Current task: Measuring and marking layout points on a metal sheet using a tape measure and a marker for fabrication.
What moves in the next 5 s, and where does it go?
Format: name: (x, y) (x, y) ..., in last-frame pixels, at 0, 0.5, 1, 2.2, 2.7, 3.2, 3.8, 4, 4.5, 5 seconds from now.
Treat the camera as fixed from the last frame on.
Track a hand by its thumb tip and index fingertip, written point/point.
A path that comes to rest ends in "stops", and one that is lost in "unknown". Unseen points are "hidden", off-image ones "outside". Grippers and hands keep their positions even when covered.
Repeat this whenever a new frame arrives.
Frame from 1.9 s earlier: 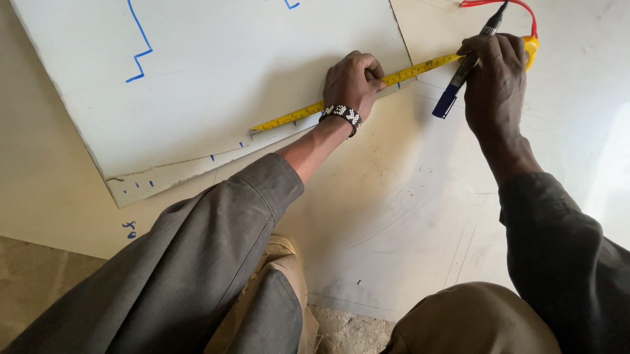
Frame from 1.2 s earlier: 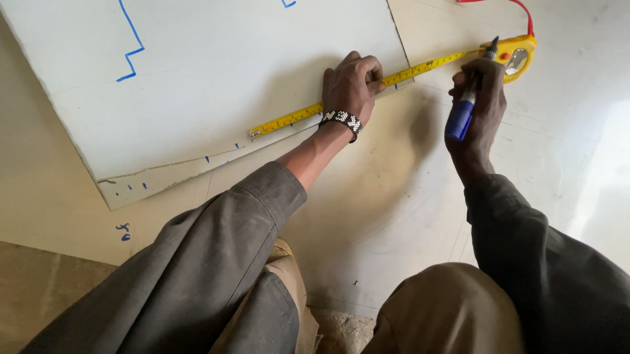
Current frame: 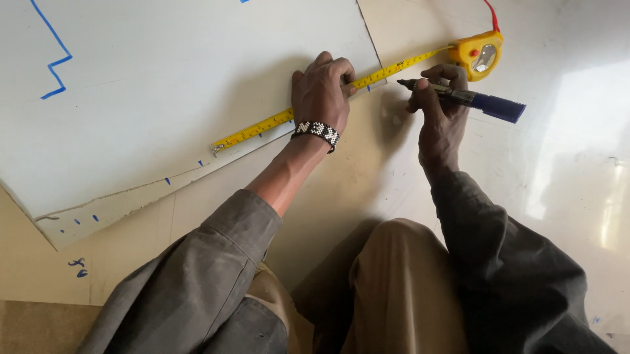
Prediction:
yellow tape measure with red strap: (478, 55) (476, 55) (476, 54) (480, 39) (487, 33) (485, 46) (460, 66) (462, 58) (457, 54) (457, 55)
blue marker pen: (463, 98) (449, 96) (436, 105) (522, 190) (538, 169) (548, 184) (543, 186) (537, 183) (536, 177) (434, 133)
left hand: (329, 98)/(349, 90) (334, 91)/(350, 88) (339, 91)/(351, 86) (347, 84)/(353, 81) (344, 81)/(354, 74) (346, 76)/(348, 71) (349, 83)/(358, 77) (351, 82)/(361, 74) (341, 82)/(355, 74) (348, 82)/(348, 80)
right hand: (421, 83)/(428, 82) (407, 85)/(408, 94) (400, 90)/(400, 84) (502, 173)/(528, 170) (533, 150)/(540, 158) (531, 135)/(529, 134) (532, 174)/(539, 163) (510, 177)/(534, 166) (528, 169)/(536, 172) (425, 103)/(434, 111)

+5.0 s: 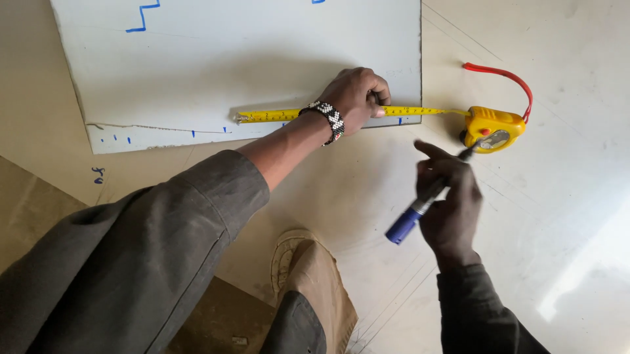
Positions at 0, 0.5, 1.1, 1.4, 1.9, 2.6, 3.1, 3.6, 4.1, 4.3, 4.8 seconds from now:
yellow tape measure with red strap: (494, 129) (486, 126) (488, 124) (487, 122) (484, 121) (470, 119) (481, 114) (478, 120) (475, 117) (476, 118) (489, 118)
blue marker pen: (431, 195) (370, 166) (359, 164) (361, 158) (360, 149) (475, 131) (479, 110) (479, 117) (479, 121) (480, 121) (514, 147)
left hand: (380, 112)/(379, 111) (379, 107)/(377, 102) (378, 106)/(377, 101) (376, 107)/(379, 101) (377, 107)/(378, 101) (369, 106)/(378, 101) (365, 112)/(370, 107) stops
right hand: (435, 164)/(439, 175) (383, 170)/(374, 159) (367, 166)/(364, 154) (373, 162)/(368, 147) (367, 153)/(365, 142) (446, 123)/(480, 117) (467, 113)/(485, 95) (456, 118)/(481, 103) (452, 121)/(477, 108) (456, 125)/(477, 108) (488, 137)/(461, 134)

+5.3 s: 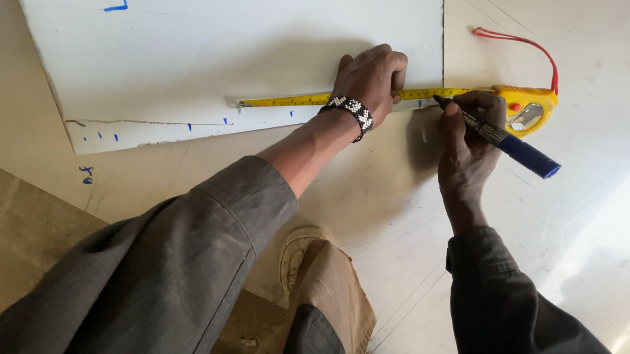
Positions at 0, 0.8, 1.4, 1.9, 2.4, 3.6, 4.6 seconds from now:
yellow tape measure with red strap: (526, 110) (524, 109) (522, 110) (524, 109) (525, 113) (526, 105) (509, 106)
blue marker pen: (495, 135) (496, 140) (474, 132) (495, 134) (478, 144) (502, 156) (518, 116)
left hand: (372, 98)/(389, 95) (371, 98)/(389, 95) (375, 101)/(389, 96) (377, 98)/(391, 96) (377, 96)/(389, 95) (398, 89)/(392, 91) (383, 86)/(373, 88)
right hand: (453, 104)/(460, 107) (450, 112)/(457, 115) (429, 108)/(436, 104) (441, 116)/(446, 118) (441, 116)/(447, 113) (462, 132)/(454, 127) (481, 112)/(534, 86)

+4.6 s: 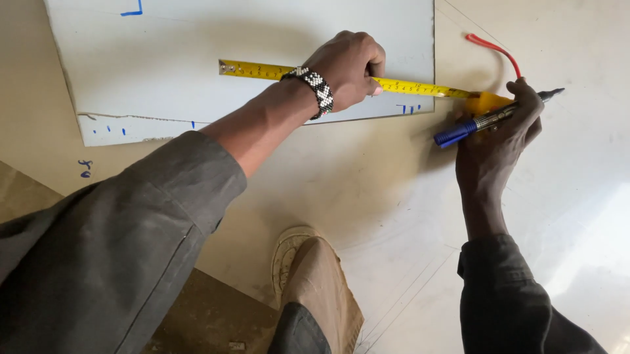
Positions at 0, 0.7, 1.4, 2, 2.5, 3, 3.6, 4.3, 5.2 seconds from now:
yellow tape measure with red strap: (489, 107) (443, 120) (514, 106) (473, 104) (464, 111) (494, 170) (471, 167) (450, 165) (452, 155)
blue marker pen: (497, 116) (462, 117) (502, 103) (472, 111) (474, 125) (466, 124) (461, 111) (458, 124) (464, 115)
left hand: (377, 89)/(368, 90) (380, 109)/(383, 109) (299, 98)/(300, 105) (287, 104)/(301, 110) (289, 105)/(304, 110) (309, 115)/(305, 116) stops
right hand: (465, 113)/(510, 89) (417, 126)/(470, 100) (497, 110)/(504, 94) (482, 91)/(470, 104) (470, 102)/(465, 114) (476, 113)/(464, 118) (475, 104)/(468, 103) (475, 115)/(460, 119) (479, 105)/(469, 105)

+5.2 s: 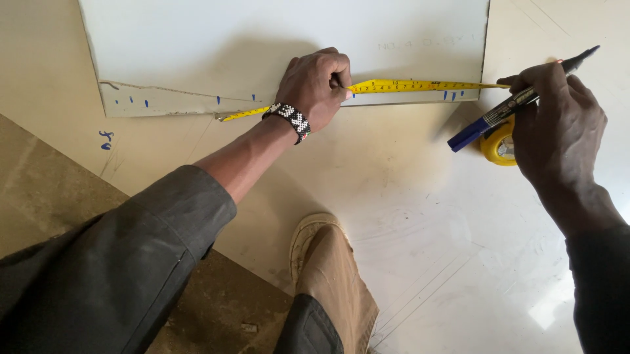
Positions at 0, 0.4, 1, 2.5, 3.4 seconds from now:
yellow tape measure with red strap: (503, 144) (483, 118) (492, 126) (520, 101) (520, 97)
blue marker pen: (519, 100) (498, 111) (498, 94) (486, 134) (502, 159)
left hand: (342, 94)/(338, 94) (343, 94)/(340, 94) (414, 92)/(419, 85) (400, 81)/(415, 90) (402, 83)/(415, 86)
right hand: (537, 90)/(527, 89) (493, 108)/(496, 103) (507, 78)/(496, 82) (457, 96)/(462, 101) (490, 112)/(495, 109)

